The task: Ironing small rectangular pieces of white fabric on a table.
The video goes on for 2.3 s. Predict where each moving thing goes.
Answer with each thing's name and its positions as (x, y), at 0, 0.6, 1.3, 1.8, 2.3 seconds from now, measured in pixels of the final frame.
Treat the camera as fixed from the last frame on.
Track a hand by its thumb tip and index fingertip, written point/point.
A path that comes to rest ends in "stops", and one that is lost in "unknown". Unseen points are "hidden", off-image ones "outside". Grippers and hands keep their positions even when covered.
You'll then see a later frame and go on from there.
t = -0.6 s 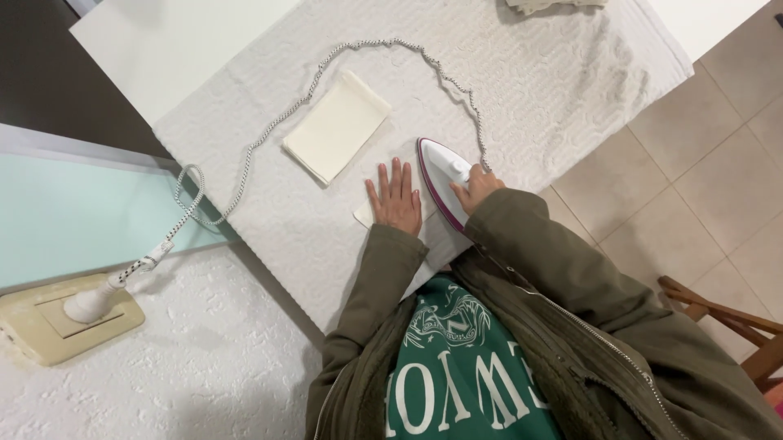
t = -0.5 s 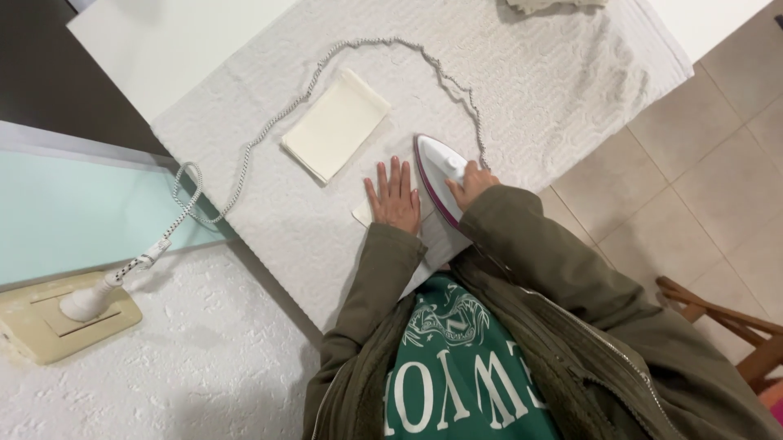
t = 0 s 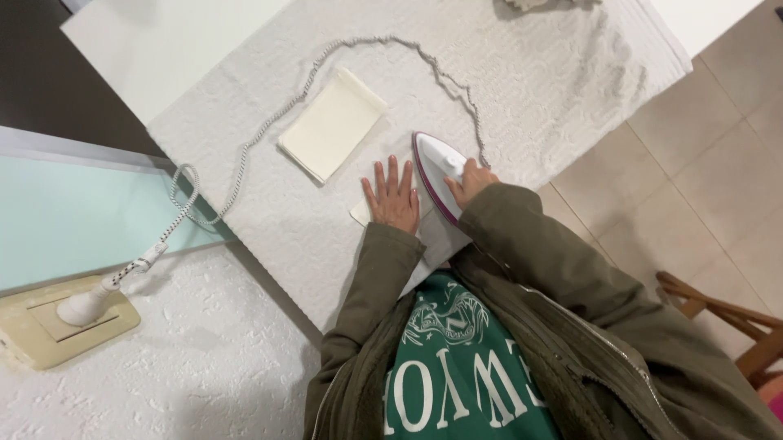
white and purple iron: (444, 175) (451, 181) (458, 183) (472, 188) (467, 174)
left hand: (415, 191)/(408, 162) (415, 191)/(409, 163) (416, 193)/(410, 163) (416, 192)/(409, 163) (390, 205)/(374, 178)
right hand: (448, 180)/(469, 176) (455, 186)/(476, 183) (463, 189)/(484, 186) (477, 192)/(499, 186) (473, 181)/(491, 175)

